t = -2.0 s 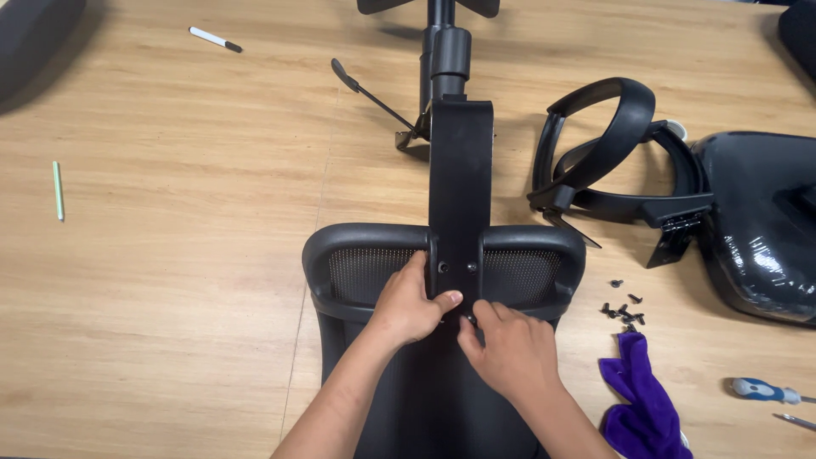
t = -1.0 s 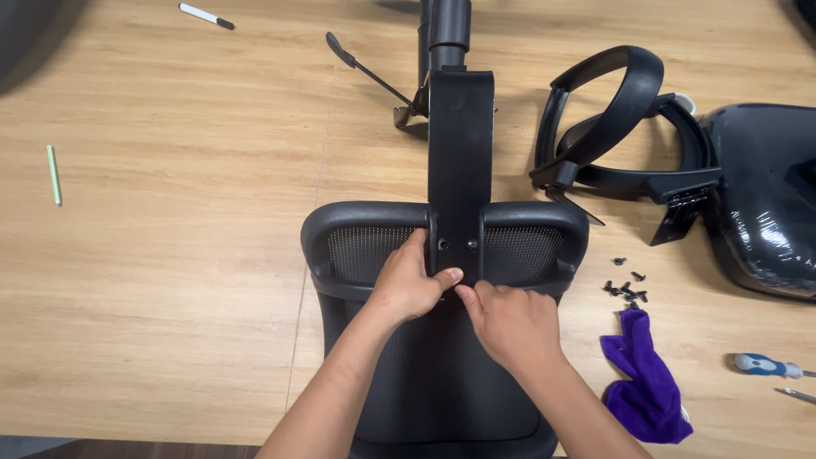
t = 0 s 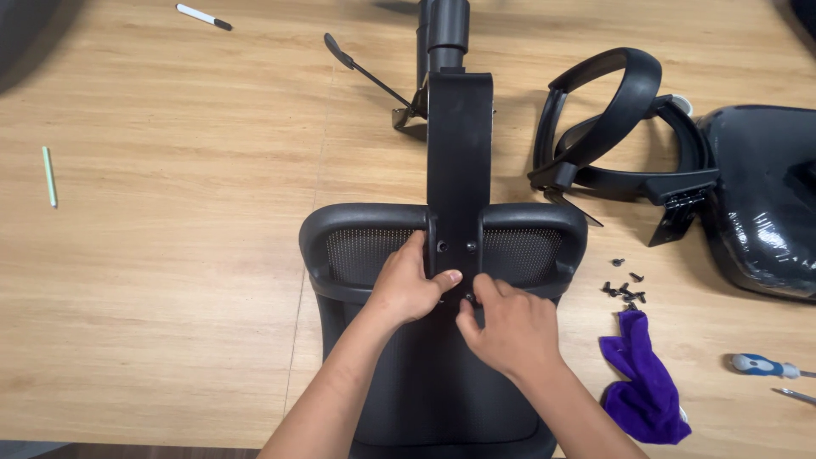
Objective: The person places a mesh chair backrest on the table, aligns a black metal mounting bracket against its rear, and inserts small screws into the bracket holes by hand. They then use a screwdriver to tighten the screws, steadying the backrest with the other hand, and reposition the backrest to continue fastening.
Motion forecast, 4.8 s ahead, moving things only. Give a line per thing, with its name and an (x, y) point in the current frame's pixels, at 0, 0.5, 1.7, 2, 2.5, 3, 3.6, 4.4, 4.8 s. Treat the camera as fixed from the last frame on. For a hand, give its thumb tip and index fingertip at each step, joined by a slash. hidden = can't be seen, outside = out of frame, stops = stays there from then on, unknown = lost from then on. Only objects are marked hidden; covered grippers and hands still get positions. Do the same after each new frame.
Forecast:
small black screw: hidden hidden hidden hidden hidden hidden hidden (628, 306) (466, 249)
purple cloth: (641, 379) (641, 379) (641, 379) (641, 379) (641, 379) (641, 379) (654, 366) (622, 370) (622, 370)
right hand: (460, 299)/(486, 306) (457, 295)/(485, 309) (466, 295)/(484, 310) (465, 294)/(484, 309) (467, 298)/(485, 311) (475, 295)/(491, 318) (574, 327)/(590, 312) (620, 302)/(624, 302) (477, 264)/(472, 250)

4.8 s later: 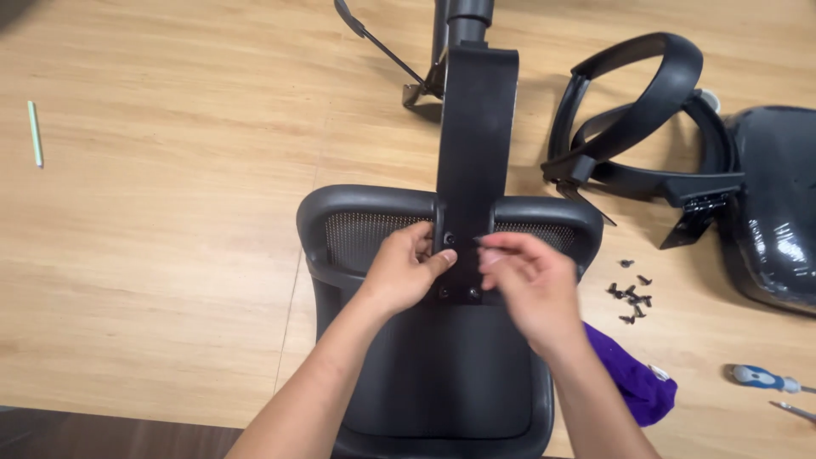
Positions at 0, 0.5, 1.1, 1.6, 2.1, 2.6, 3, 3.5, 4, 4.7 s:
small black screw: (478, 241) (449, 241) (452, 242) hidden hidden hidden hidden (452, 239) hidden hidden
left hand: (454, 255)/(456, 238) (456, 261)/(454, 244) (456, 258)/(453, 245) (457, 261)/(449, 255) (457, 265)/(446, 253) (457, 267)/(441, 258) (452, 257)/(445, 243) (451, 263)/(444, 253) (453, 262)/(446, 246) (454, 255)/(453, 240)
right hand: (489, 257)/(484, 242) (464, 253)/(451, 236) (449, 245)/(460, 238) (445, 241)/(470, 239) (437, 242)/(463, 240) (439, 242)/(470, 249) (436, 240)/(465, 236) (435, 241)/(473, 244) (443, 233)/(474, 253) (448, 240)/(471, 240)

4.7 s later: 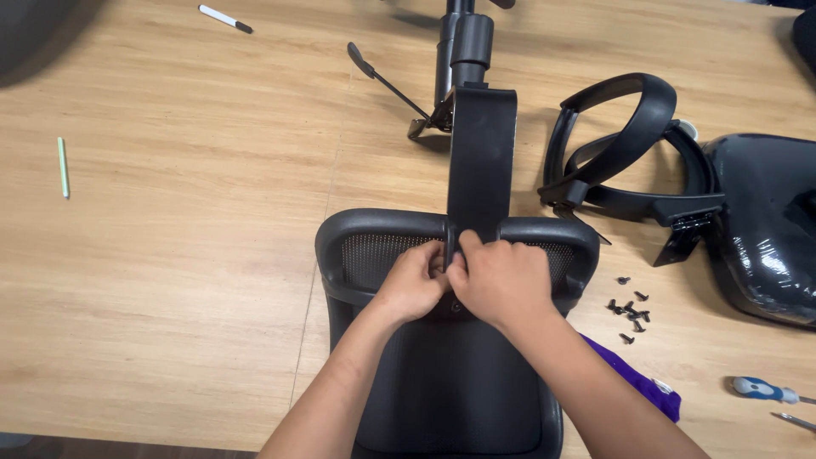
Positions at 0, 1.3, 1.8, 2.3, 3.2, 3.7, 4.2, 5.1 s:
small black screw: hidden hidden hidden hidden hidden hidden (589, 272) (462, 320)
right hand: (455, 255)/(475, 255) (454, 259)/(473, 265) (455, 246)/(474, 259) (455, 246)/(475, 255) (562, 264)/(560, 282) (613, 287)/(627, 286) (589, 265)/(593, 272) (459, 328)/(459, 314)

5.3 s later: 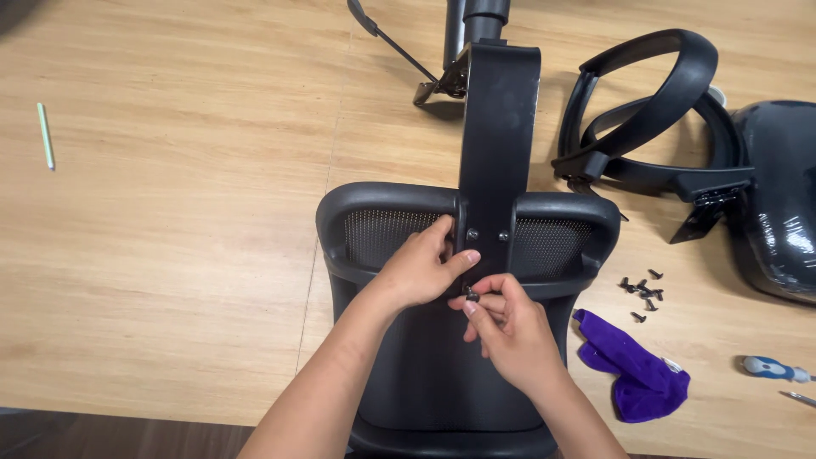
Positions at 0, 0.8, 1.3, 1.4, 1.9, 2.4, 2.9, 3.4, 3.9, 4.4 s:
right hand: (468, 303)/(473, 295) (478, 295)/(480, 284) (472, 291)/(472, 280) (472, 289)/(474, 283) (456, 299)/(469, 291) (451, 294)/(482, 285) (448, 292)/(476, 294) (451, 296)/(466, 269) (450, 290)/(465, 258) (452, 294)/(471, 274)

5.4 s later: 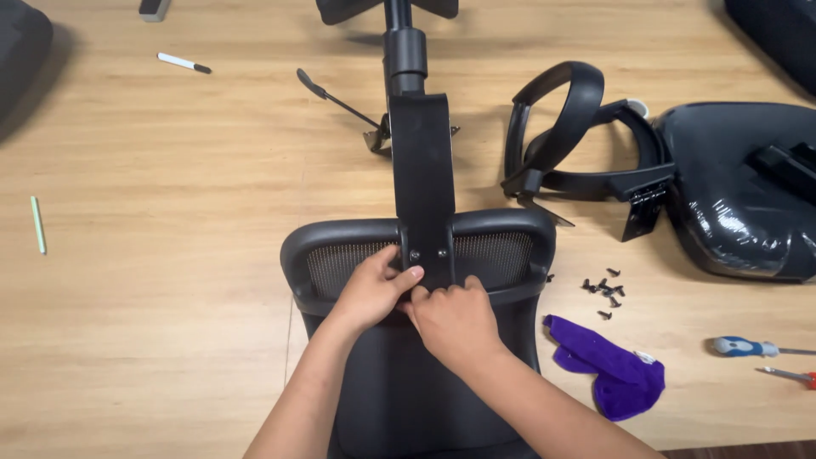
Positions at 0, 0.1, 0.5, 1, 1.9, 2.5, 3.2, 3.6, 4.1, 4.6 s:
blue and grey screwdriver: (751, 348) (751, 348) (751, 348) (751, 348) (751, 348) (751, 348) (751, 348) (751, 348) (726, 312) (631, 280)
left hand: (419, 271)/(415, 256) (418, 273)/(415, 257) (417, 271)/(414, 257) (418, 271)/(413, 254) (415, 271)/(409, 258) (415, 273)/(405, 253) (493, 305)/(500, 283) (569, 347)/(578, 317) (543, 336)/(544, 308) (573, 319)/(568, 292)
right hand: (407, 311)/(430, 307) (405, 319)/(432, 307) (408, 315)/(424, 288) (407, 313)/(420, 294) (406, 311)/(429, 312) (434, 298)/(460, 306) (496, 309)/(501, 303) (656, 332)/(666, 317) (699, 323)/(704, 300) (644, 263)/(631, 256)

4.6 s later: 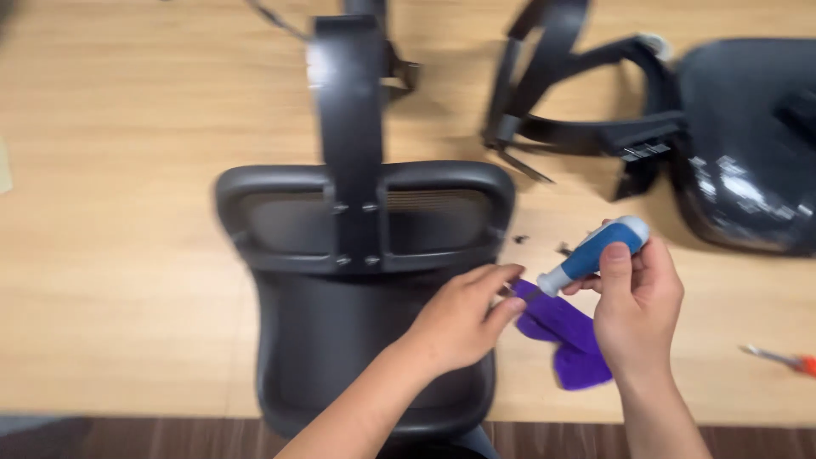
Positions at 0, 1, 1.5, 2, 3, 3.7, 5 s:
blue and grey screwdriver: (584, 259) (375, 182) (386, 189) (393, 202) (390, 223) (399, 230) (393, 223)
left hand: (517, 299)/(517, 268) (401, 219)/(403, 201) (403, 224)/(409, 206) (405, 228)/(413, 219) (408, 231)/(410, 219) (409, 231)/(411, 218) (400, 229)/(412, 219)
right hand: (608, 239)/(598, 229) (391, 203)/(377, 132) (398, 214)/(389, 146) (408, 226)/(392, 169) (383, 263)/(379, 189) (400, 264)/(383, 205) (388, 263)/(391, 189)

